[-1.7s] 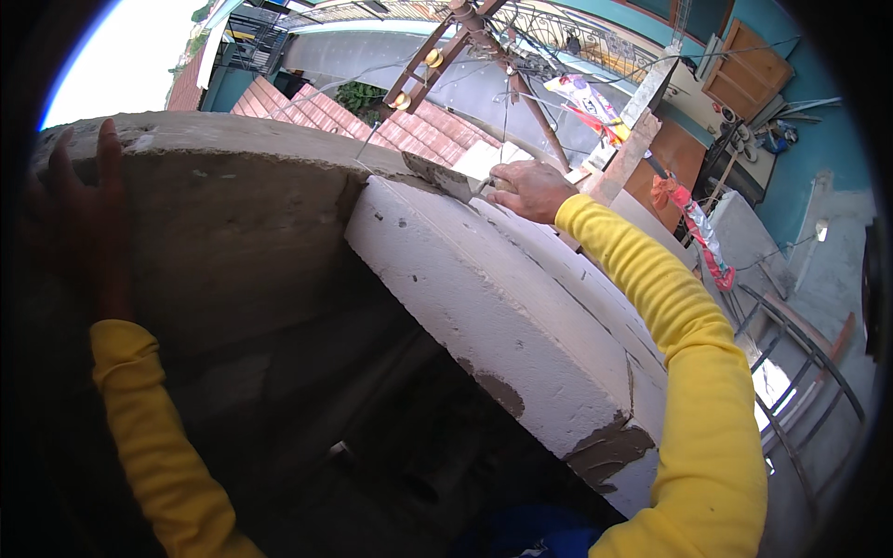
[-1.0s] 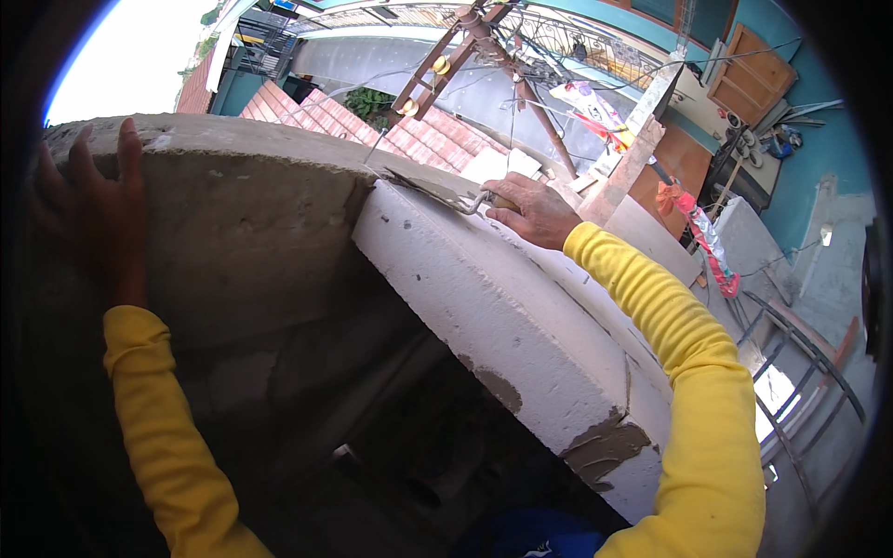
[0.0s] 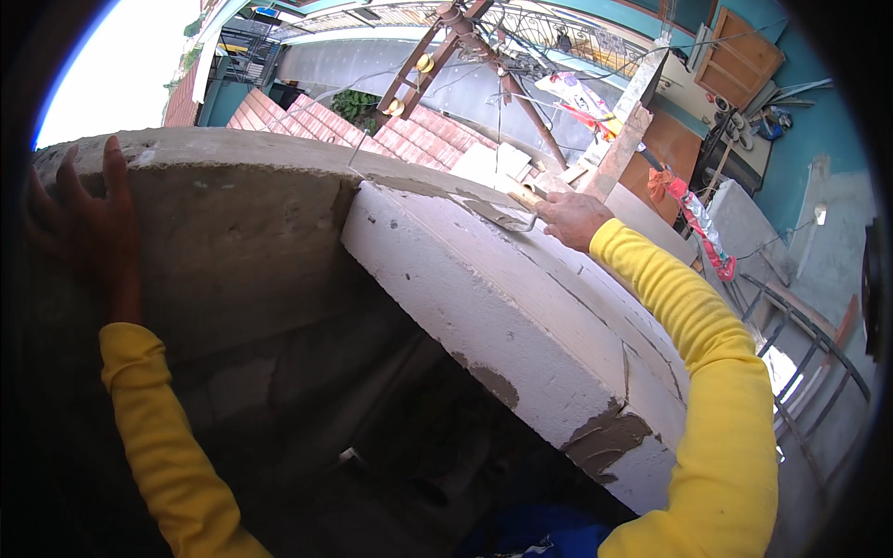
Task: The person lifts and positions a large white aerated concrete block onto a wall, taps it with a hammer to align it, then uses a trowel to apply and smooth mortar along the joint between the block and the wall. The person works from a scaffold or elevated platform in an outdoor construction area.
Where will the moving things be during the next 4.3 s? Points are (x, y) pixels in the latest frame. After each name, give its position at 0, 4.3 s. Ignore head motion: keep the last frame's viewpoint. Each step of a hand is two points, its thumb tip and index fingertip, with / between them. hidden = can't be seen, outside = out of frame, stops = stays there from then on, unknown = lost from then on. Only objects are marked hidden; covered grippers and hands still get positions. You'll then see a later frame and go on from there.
metal masonry trowel with wooden handle: (502, 216) (733, 481)
right hand: (552, 226)/(547, 211) (705, 552)/(711, 512)

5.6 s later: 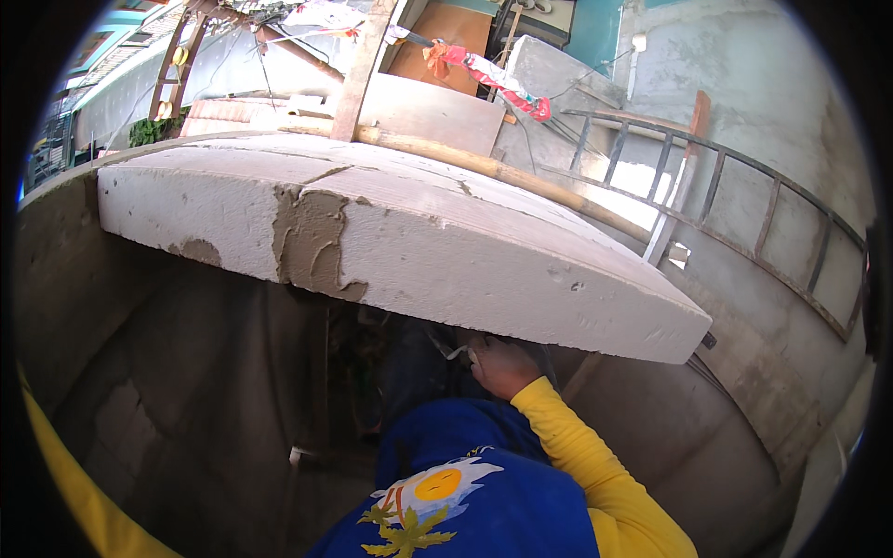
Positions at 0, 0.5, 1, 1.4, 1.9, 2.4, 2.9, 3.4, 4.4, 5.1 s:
metal masonry trowel with wooden handle: (449, 345) (451, 348) (485, 355) (522, 357) (465, 423) (497, 441) (423, 363) (431, 366) (420, 453) (450, 524)
right hand: (474, 367)/(476, 347) (489, 370)/(493, 351) (534, 365)/(540, 338) (573, 340)/(578, 317) (539, 338)/(544, 311) (552, 348)/(556, 320) (448, 256)/(457, 232) (459, 261)/(466, 227) (472, 332)/(477, 298) (563, 295)/(564, 255)

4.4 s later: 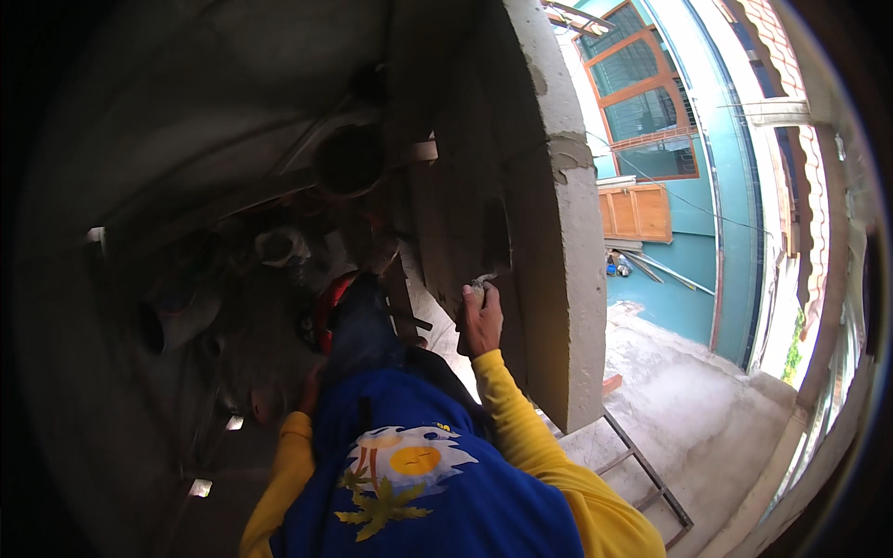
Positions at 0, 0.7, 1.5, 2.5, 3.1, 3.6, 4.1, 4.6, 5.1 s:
metal masonry trowel with wooden handle: (494, 255) (611, 237) (610, 184) (634, 279) (589, 312) (388, 188) (367, 146) stops
left hand: (317, 371)/(322, 361) (328, 360)/(327, 352) (328, 359)/(326, 350) (325, 356)/(322, 347) (387, 350)/(371, 341) (396, 340)/(356, 314) (385, 322)/(352, 303) (396, 341)/(364, 324) (433, 393)/(403, 366)
right hand: (470, 286)/(482, 279) (607, 277)/(608, 271) (619, 214)/(614, 223) (641, 303)/(628, 305) (568, 359)/(580, 340) (389, 210)/(406, 196) (371, 171)/(386, 164) (434, 309)/(437, 311) (463, 404)/(463, 393)

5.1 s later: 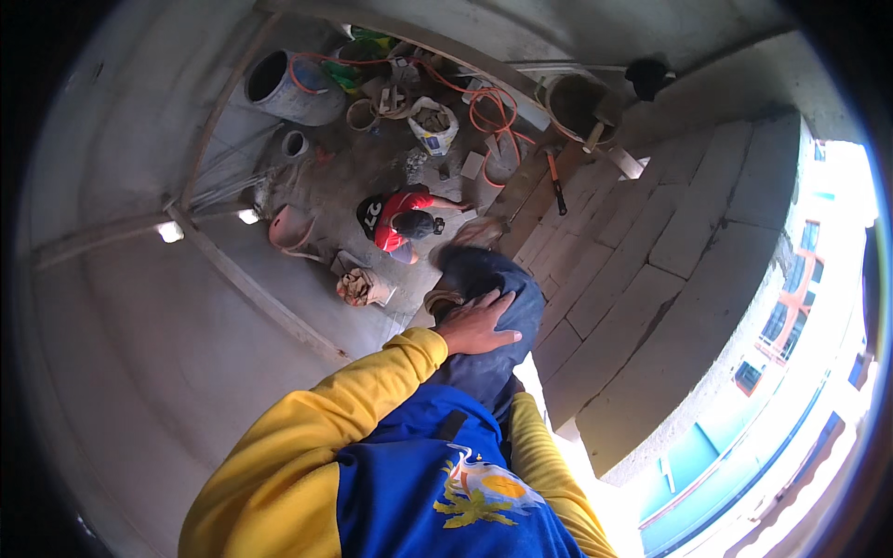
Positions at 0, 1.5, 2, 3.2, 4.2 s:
left hand: (515, 339)/(505, 291) (372, 424)/(369, 412) (401, 410)/(376, 392) (418, 405)/(388, 401) (414, 405)/(383, 396)
right hand: (484, 378)/(490, 369) (449, 408)/(453, 394) (446, 404)/(464, 390) (420, 393)/(459, 381) (432, 394)/(464, 383)

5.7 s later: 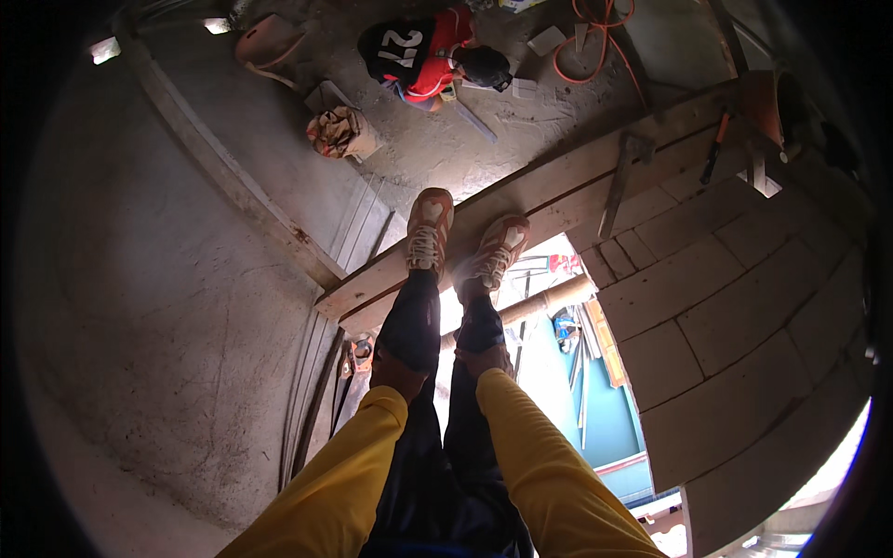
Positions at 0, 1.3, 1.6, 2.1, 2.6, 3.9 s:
left hand: (428, 371)/(375, 340) (428, 366)/(379, 340) (428, 363)/(378, 344) (432, 365)/(382, 344) (430, 365)/(381, 345) (377, 474)/(359, 451)

